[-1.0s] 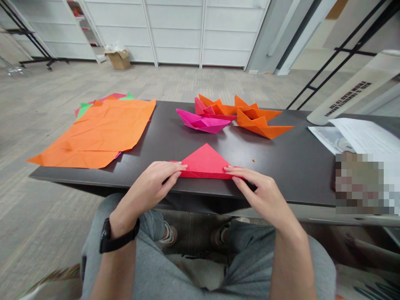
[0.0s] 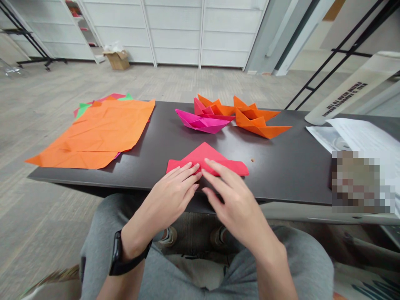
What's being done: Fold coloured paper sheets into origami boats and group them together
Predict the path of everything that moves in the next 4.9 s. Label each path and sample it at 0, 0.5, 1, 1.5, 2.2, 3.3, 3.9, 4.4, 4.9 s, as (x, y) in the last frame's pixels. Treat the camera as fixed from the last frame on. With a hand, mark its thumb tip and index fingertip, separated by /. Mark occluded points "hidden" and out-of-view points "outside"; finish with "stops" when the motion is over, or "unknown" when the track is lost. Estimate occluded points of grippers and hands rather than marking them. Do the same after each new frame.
red origami paper: (205, 159) (205, 162) (205, 162) (206, 162) (205, 161) (209, 164) (209, 162) (208, 166) (209, 170)
left hand: (195, 187)/(203, 178) (193, 183)/(202, 174) (172, 176)/(173, 169) (184, 170)/(181, 160) (184, 169)/(180, 163) (183, 170)/(182, 171) (182, 168)/(180, 166) stops
right hand: (210, 185)/(201, 170) (235, 193)/(230, 172) (235, 194)/(230, 172) (234, 192)/(230, 173) (236, 175)/(232, 171) (236, 173)/(238, 171) (237, 172)/(242, 172) (239, 176)/(248, 179) (239, 172)/(239, 160)

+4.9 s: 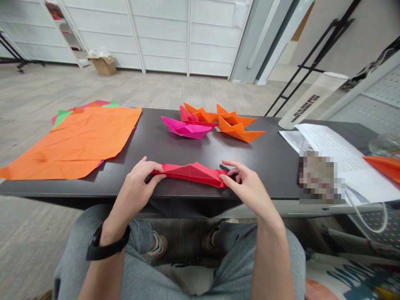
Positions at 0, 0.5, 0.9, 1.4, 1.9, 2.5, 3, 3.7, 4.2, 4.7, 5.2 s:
red origami paper: (193, 173) (191, 182) (191, 171) (193, 179) (192, 172) (192, 166) stops
right hand: (221, 174)/(221, 163) (217, 195)/(213, 169) (222, 176)/(213, 176) (228, 193)/(213, 179) (221, 179)/(215, 179) (220, 173)/(225, 167) (220, 174)/(228, 176) (221, 177)/(225, 173) (224, 176)/(228, 178) (220, 179)/(220, 174) (226, 187)/(219, 173)

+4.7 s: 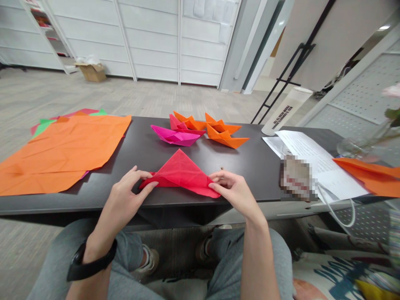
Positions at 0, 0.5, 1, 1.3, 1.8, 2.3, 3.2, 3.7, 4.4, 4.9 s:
left hand: (156, 182)/(153, 180) (155, 181)/(152, 180) (157, 182)/(152, 182) (156, 182)/(152, 182) (155, 182)/(152, 171) (151, 180)/(151, 181) (145, 177)/(141, 170) (146, 177)/(145, 176) (148, 178)/(149, 182) (150, 181)/(150, 178)
right hand: (207, 185)/(208, 180) (212, 193)/(206, 179) (213, 174)/(217, 172) (209, 180)/(208, 175) (211, 177)/(210, 176) (212, 176)/(214, 176) (207, 177)/(209, 176) stops

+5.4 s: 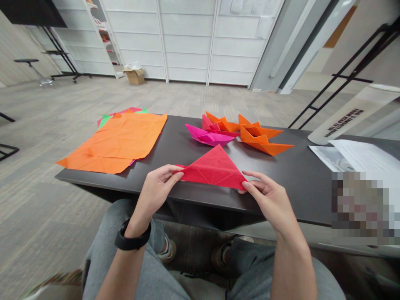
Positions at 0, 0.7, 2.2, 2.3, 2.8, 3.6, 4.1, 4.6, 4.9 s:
red origami paper: (216, 170) (217, 170) (216, 170) (215, 170) (214, 166) (199, 162) (193, 173) (210, 183) (209, 191)
left hand: (185, 173)/(183, 171) (185, 178)/(186, 177) (186, 175)/(183, 174) (185, 173)/(182, 174) (181, 168)/(179, 168) (196, 177)/(198, 182) (206, 188)/(205, 192) (188, 184)/(189, 193) (189, 188)/(194, 183)
right hand: (242, 180)/(241, 175) (243, 177)/(246, 171) (243, 179)/(238, 180) (243, 179)/(237, 181) (242, 177)/(238, 178) (221, 183)/(222, 173) (200, 199)/(192, 180) (227, 187)/(225, 171) (222, 190)/(224, 173)

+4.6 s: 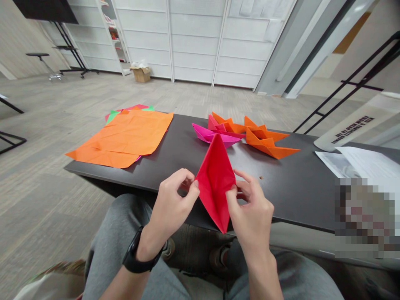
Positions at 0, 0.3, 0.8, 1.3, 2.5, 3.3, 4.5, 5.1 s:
red origami paper: (216, 182) (215, 190) (221, 196) (230, 198) (211, 189) stops
left hand: (194, 182)/(195, 190) (195, 186)/(200, 182) (200, 187)/(207, 187) (206, 194)/(216, 198) (185, 179)/(201, 177) (187, 200)/(202, 196) (194, 190)/(198, 189) (196, 176)/(202, 171)
right hand: (233, 187)/(232, 172) (227, 190)/(230, 173) (232, 186)/(230, 184) (233, 185)/(239, 178) (237, 187)/(220, 177) (233, 197)/(213, 190) (233, 194)/(224, 190) (230, 187)/(225, 178)

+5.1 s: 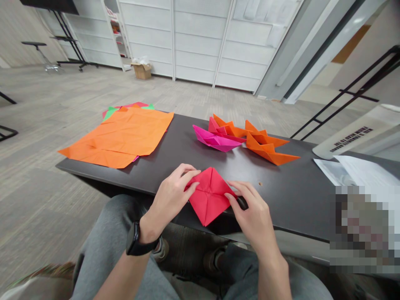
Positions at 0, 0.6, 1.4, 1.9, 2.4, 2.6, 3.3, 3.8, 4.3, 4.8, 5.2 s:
red origami paper: (209, 195) (210, 190) (195, 178) (194, 195) (203, 192) (205, 193) (207, 183) (208, 183) (206, 178) (206, 179) (207, 190)
left hand: (195, 180)/(202, 175) (202, 202)/(211, 188) (192, 193)/(186, 182) (193, 217)/(175, 199) (188, 217)/(203, 202) (190, 208)/(198, 197) (192, 183)/(194, 182) (206, 210)/(210, 190) (202, 211)/(209, 184) (181, 207)/(187, 185) (187, 203)/(194, 190)
right hand: (230, 193)/(224, 183) (214, 208)/(206, 188) (230, 212)/(219, 192) (201, 228)/(203, 204) (223, 213)/(206, 195) (219, 210)/(206, 196) (224, 188)/(219, 181) (218, 196)/(211, 186) (212, 210)/(211, 187) (219, 210)/(216, 189) (218, 207)/(213, 197)

